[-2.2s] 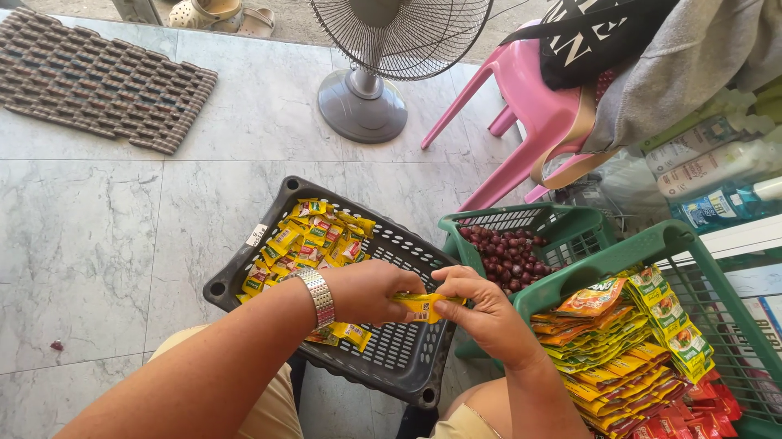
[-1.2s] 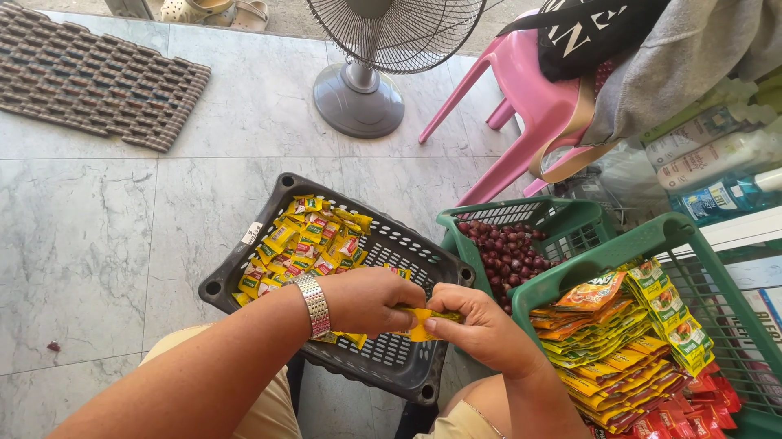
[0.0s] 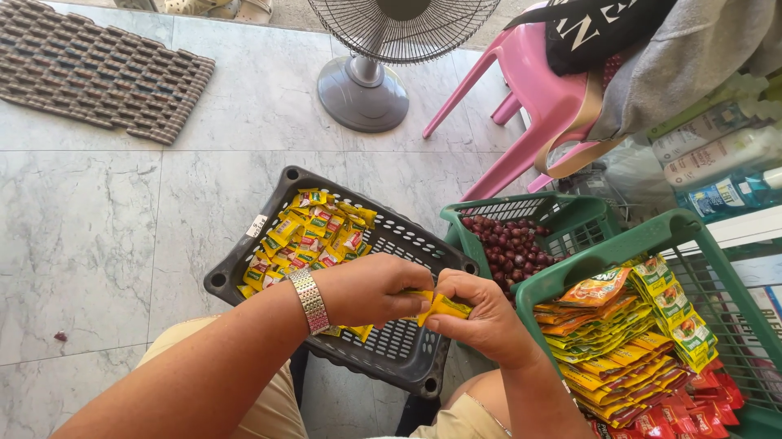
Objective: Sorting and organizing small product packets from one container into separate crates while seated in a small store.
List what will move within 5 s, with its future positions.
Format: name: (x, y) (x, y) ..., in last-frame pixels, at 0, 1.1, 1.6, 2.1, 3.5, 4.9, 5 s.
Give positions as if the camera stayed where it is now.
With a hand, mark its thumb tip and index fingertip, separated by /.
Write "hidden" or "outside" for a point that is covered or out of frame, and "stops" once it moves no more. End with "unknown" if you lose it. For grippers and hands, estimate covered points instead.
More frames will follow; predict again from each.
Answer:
strip of yellow seasoning packets: (428, 305) (409, 268) (416, 269) (423, 269) (419, 300) (425, 277) (423, 270)
single yellow seasoning packet: (451, 309) (503, 277) hidden hidden hidden hidden hidden
left hand: (424, 311)/(419, 306) (418, 284)/(413, 280) (415, 276)/(410, 267) (436, 284)/(433, 269) (417, 306)/(413, 299) (425, 279)/(428, 269) (429, 278)/(433, 263)
right hand: (427, 324)/(433, 316) (483, 285)/(483, 279) (417, 307)/(417, 288) (435, 275)/(417, 263) (426, 303)/(422, 297) (418, 286)/(409, 286) (435, 279)/(420, 283)

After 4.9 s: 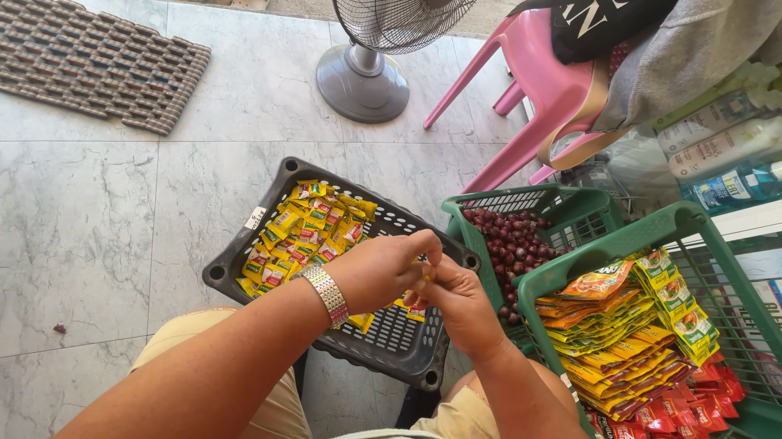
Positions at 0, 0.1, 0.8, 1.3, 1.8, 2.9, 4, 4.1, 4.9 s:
strip of yellow seasoning packets: (425, 272) (423, 264) (440, 281) (421, 296) (421, 301) (421, 281) (424, 269) (427, 266) (423, 285)
left hand: (425, 273)/(429, 263) (429, 273)/(433, 258) (423, 288)/(425, 280) (409, 296)/(416, 284) (413, 292)/(409, 288) (419, 275)/(420, 269) (421, 272)/(422, 266) (425, 273)/(431, 260) (404, 288)/(408, 278)
right hand: (418, 280)/(409, 280) (435, 273)/(420, 278) (440, 290)/(441, 239) (430, 298)/(421, 283) (425, 302)/(424, 301) (438, 283)/(440, 281) (415, 283)/(412, 284) (426, 273)/(416, 275) (415, 293)/(410, 274)

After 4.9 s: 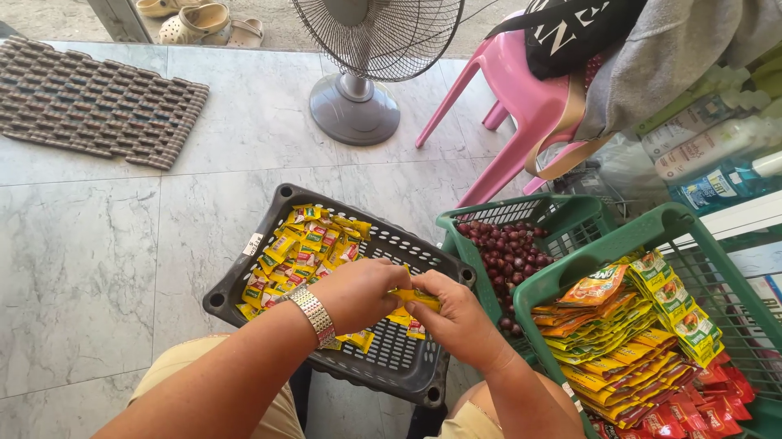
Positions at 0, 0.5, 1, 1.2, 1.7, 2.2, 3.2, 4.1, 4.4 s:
strip of yellow seasoning packets: (415, 299) (413, 298) (408, 306) (411, 293) (416, 295) (386, 251) (387, 285) hidden hidden
strip of yellow seasoning packets: (357, 339) (357, 339) (357, 339) (357, 339) (357, 339) (357, 339) (357, 339) (349, 329) (374, 303)
single yellow seasoning packet: hidden hidden hidden (445, 291) (444, 297) (456, 275) (408, 301) hidden hidden
left hand: (398, 302)/(401, 293) (407, 297)/(403, 294) (416, 295)/(415, 298) (418, 303)/(415, 296) (414, 305)/(409, 293) (390, 260)/(387, 253) (382, 304)/(392, 278) (373, 300)/(379, 279) (380, 293)/(384, 273)
right hand: (408, 306)/(401, 288) (413, 302)/(409, 296) (428, 303)/(425, 301) (428, 294)/(426, 294) (424, 308)/(429, 300) (449, 283)/(453, 282) (417, 297)/(419, 294) (360, 341)/(353, 315) (393, 325)/(384, 297)

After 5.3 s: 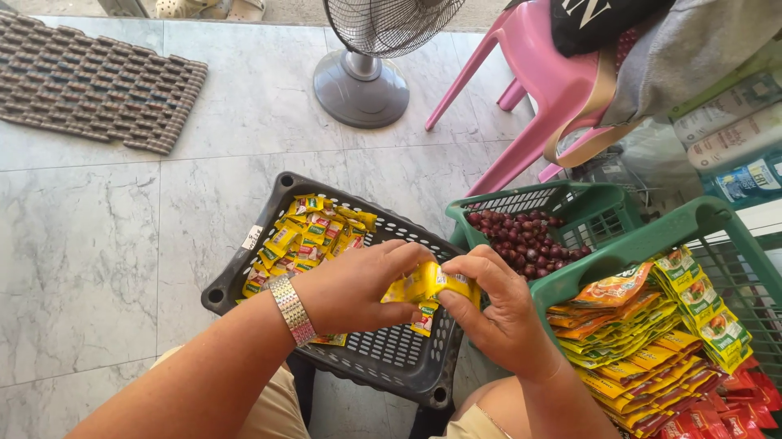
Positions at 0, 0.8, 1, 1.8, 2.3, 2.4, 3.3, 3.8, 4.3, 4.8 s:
strip of yellow seasoning packets: (430, 284) (439, 311) (431, 313) (431, 312) (421, 310) (421, 310) (412, 285) (428, 287) (412, 305) (413, 314)
left hand: (417, 315)/(429, 273) (419, 305)/(416, 304) (411, 313)/(408, 305) (420, 317)/(418, 316) (422, 313)/(421, 307) (418, 311)/(419, 303) (414, 293)/(411, 283) (417, 301)/(417, 295) (403, 312)/(407, 300) (401, 311)/(403, 302)
right hand: (445, 296)/(447, 271) (456, 288)/(442, 293) (432, 321)/(420, 302) (431, 318)/(428, 311) (438, 313)/(433, 302) (439, 312)/(435, 302) (413, 303)/(415, 307) (470, 284)/(475, 295) (412, 314)/(401, 287) (422, 312)/(412, 305)

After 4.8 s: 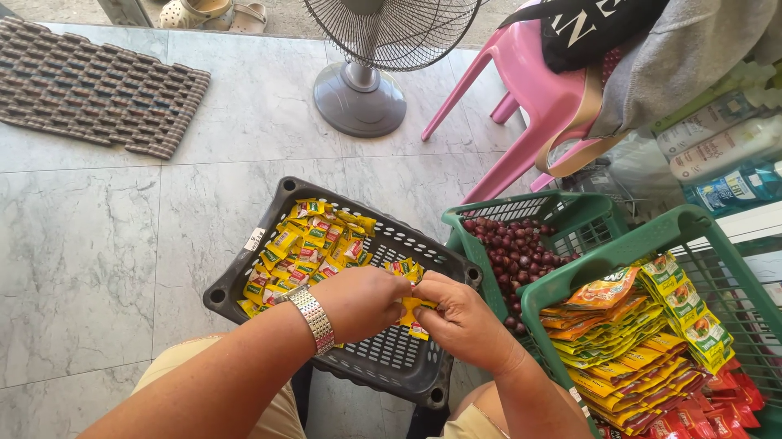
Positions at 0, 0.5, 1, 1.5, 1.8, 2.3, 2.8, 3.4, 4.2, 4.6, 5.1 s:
strip of yellow seasoning packets: (414, 310) (417, 301) (417, 302) (420, 308) (418, 305) (412, 293) (417, 291) (412, 306) (416, 316) (428, 328) (426, 340)
left hand: (400, 311)/(402, 302) (408, 307)/(401, 302) (409, 304)/(408, 308) (408, 303)/(406, 301) (413, 303)/(412, 300) (409, 290)/(404, 287) (418, 307)/(422, 283) (400, 305)/(406, 298) (404, 319)/(407, 306) (414, 334)/(412, 322) (417, 348)/(424, 341)
right hand: (420, 311)/(411, 305) (413, 308)/(413, 305) (420, 313)/(415, 304) (421, 328)/(417, 312) (425, 319)/(423, 316) (409, 318)/(416, 302) (467, 280)/(461, 280) (421, 324)/(402, 270) (422, 323)/(417, 317) (444, 330)/(437, 328) (451, 342)/(441, 335)

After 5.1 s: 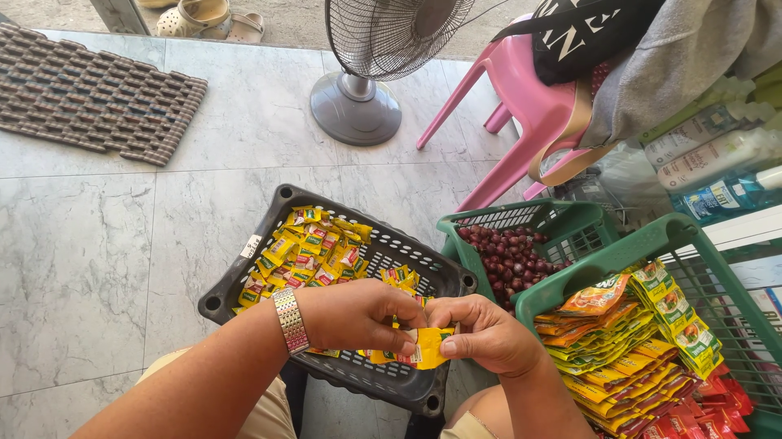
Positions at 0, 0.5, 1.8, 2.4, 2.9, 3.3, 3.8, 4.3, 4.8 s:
strip of yellow seasoning packets: (422, 348) (416, 346) (415, 332) (414, 325) (395, 305) (404, 307) (408, 299) (429, 294) (409, 317)
single yellow seasoning packet: hidden hidden (440, 322) (437, 323) (453, 300) hidden hidden hidden hidden
left hand: (412, 356)/(420, 348) (406, 351)/(407, 346) (415, 336)/(418, 333) (402, 331)/(407, 317) (395, 310)/(394, 301) (404, 319)/(406, 302) (414, 318)/(417, 282) (408, 314)/(412, 295) (394, 324)/(401, 312)
right hand: (446, 349)/(437, 342) (426, 352)/(425, 346) (432, 331)/(434, 331) (422, 337)/(421, 333) (444, 313)/(446, 304) (410, 341)/(401, 312) (430, 287)/(413, 294) (473, 273)/(462, 276) (397, 332)/(390, 274)

